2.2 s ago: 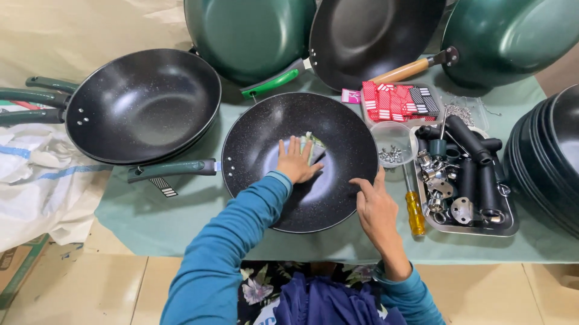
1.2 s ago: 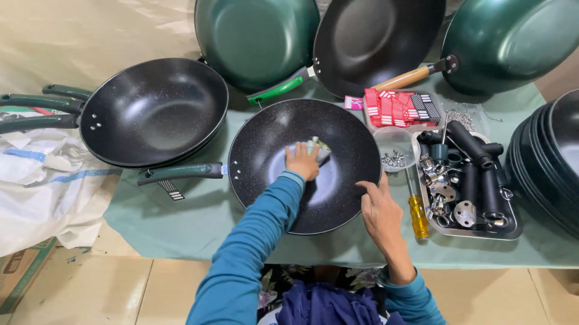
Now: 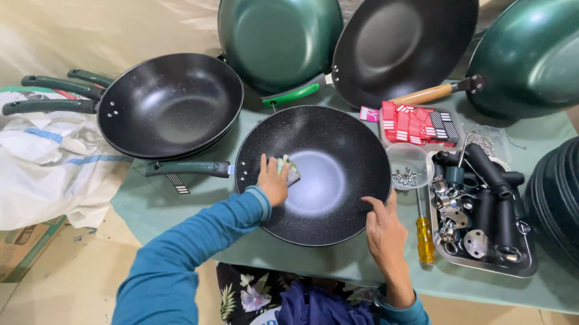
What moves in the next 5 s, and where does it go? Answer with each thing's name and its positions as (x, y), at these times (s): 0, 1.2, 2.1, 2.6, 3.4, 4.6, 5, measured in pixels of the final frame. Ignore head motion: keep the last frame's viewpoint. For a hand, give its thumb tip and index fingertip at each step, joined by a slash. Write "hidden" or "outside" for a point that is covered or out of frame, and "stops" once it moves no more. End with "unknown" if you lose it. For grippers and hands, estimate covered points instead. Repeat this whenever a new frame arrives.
speckled wok with dark green handle: (313, 175) (313, 175) (313, 175) (322, 173) (324, 177) (327, 119) (325, 189)
green plaid cloth: (288, 172) (287, 201) (340, 212) (307, 175) (268, 110) (410, 77) (400, 224)
left hand: (281, 193)/(285, 166) (281, 217)/(287, 198) (337, 218)/(340, 193) (231, 183)/(236, 186) (235, 175)/(230, 171) (217, 152)/(237, 156) (215, 171)/(224, 171)
right hand: (372, 216)/(364, 200) (377, 212)/(364, 198) (374, 205)/(354, 186) (320, 183)/(304, 182) (276, 121)/(264, 111) (403, 92)/(407, 87) (400, 228)/(402, 240)

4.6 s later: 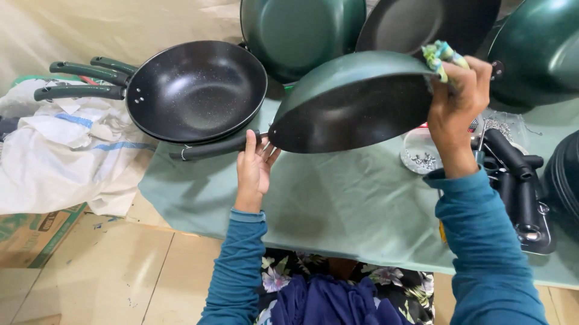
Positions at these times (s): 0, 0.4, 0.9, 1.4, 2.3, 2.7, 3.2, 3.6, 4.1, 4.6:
speckled wok with dark green handle: (355, 104) (348, 174) (332, 196) (330, 197) (330, 194) (329, 194) (331, 190) (329, 189) (330, 189) (326, 180)
green plaid cloth: (442, 58) (426, 204) (382, 243) (299, 200) (271, 187) (303, 132) (377, 155) (352, 145) (276, 186) (379, 172)
left hand: (247, 135)/(266, 139) (241, 156)/(249, 156) (242, 173)/(247, 169) (243, 172)/(249, 163) stops
right hand: (434, 74)/(440, 67) (425, 209)/(429, 218) (386, 260)/(383, 247) (301, 207)/(291, 199) (265, 199)/(266, 197) (297, 128)/(299, 129) (380, 153)/(375, 142) (353, 146)/(349, 134) (276, 208)/(266, 193) (380, 182)/(375, 172)

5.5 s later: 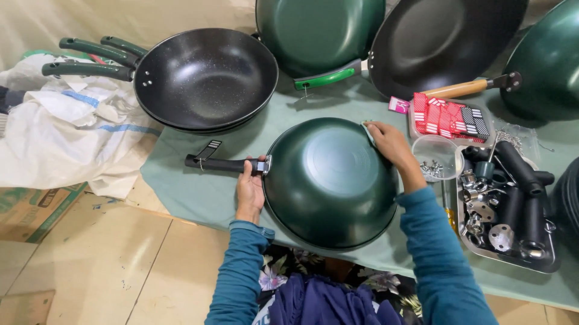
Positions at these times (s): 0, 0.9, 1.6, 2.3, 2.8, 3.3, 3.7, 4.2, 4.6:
green plaid cloth: (368, 132) (279, 165) (292, 200) (426, 198) (376, 140) (282, 130) (267, 170) (284, 164) (296, 218)
right hand: (369, 125)/(365, 123) (290, 185)/(285, 174) (290, 210)/(283, 201) (390, 185)/(389, 169) (369, 126)/(365, 123) (285, 133)/(288, 134) (292, 181)/(285, 168) (294, 163)/(287, 150) (306, 222)/(302, 219)

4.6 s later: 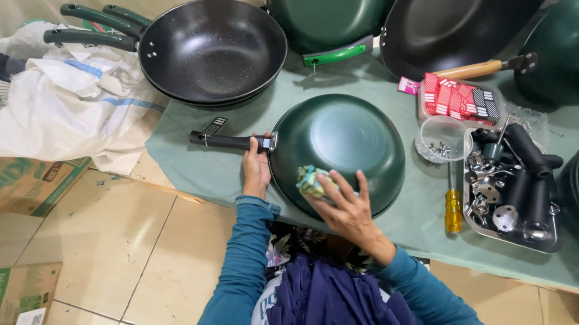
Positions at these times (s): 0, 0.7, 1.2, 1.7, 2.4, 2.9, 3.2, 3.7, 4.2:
speckled wok with dark green handle: (336, 159) (337, 155) (338, 157) (338, 159) (375, 137) (361, 170) (354, 170) stops
green plaid cloth: (313, 182) (433, 160) (465, 183) (488, 204) (488, 204) (488, 204) (488, 204) (458, 185) (506, 149)
left hand: (251, 139)/(255, 133) (252, 139)/(256, 133) (249, 140)/(255, 134) (241, 149)/(246, 140) (237, 122)/(247, 105) (233, 143)/(248, 129) (243, 149)/(253, 138) (246, 150)/(254, 139) (265, 154)/(268, 138)
right hand: (313, 199)/(308, 196) (396, 177)/(396, 162) (417, 178)/(416, 173) (415, 131)/(408, 130) (513, 98)/(478, 131) (488, 158)/(445, 178) (473, 164)/(430, 177) (427, 212)/(436, 195) (475, 196)/(485, 174)

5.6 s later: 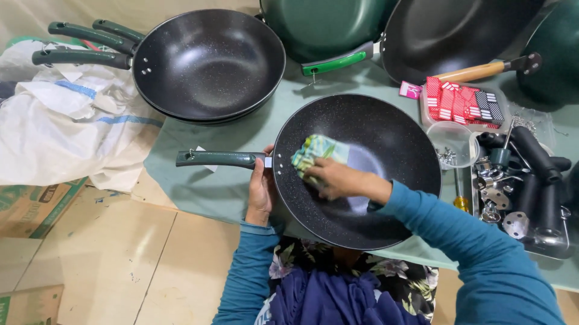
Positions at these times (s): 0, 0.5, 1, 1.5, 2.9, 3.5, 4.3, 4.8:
speckled wok with dark green handle: (356, 172) (354, 170) (354, 171) (350, 172) (353, 180) (260, 66) (215, 55) (216, 57)
green plaid cloth: (319, 157) (345, 211) (306, 216) (440, 165) (456, 213) stops
left hand: (257, 159)/(273, 146) (255, 159)/(271, 147) (254, 159)/(269, 150) (255, 162)/(269, 149) (302, 243)/(292, 208) (244, 166)/(194, 142) (229, 131)/(186, 110) (239, 129)/(203, 106)
right hand: (321, 193)/(307, 172) (345, 230)/(329, 214) (312, 235)/(293, 220) (444, 191)/(429, 183) (416, 229)/(410, 213) (326, 123)/(322, 108) (261, 87)/(269, 69) (260, 89)/(273, 72)

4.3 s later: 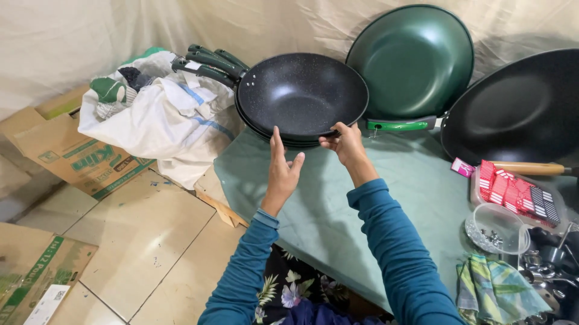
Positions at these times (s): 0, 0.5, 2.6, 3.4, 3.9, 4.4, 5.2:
speckled wok with dark green handle: (302, 95) (300, 96) (281, 100) stops
green and black wok without handle: hidden hidden outside outside (533, 159) (424, 166) (363, 212)
left hand: (302, 153)/(275, 127) (306, 156)/(285, 128) outside (567, 251)/(563, 234) (429, 226)/(427, 205) (420, 256)/(433, 233) (396, 287)/(397, 277)

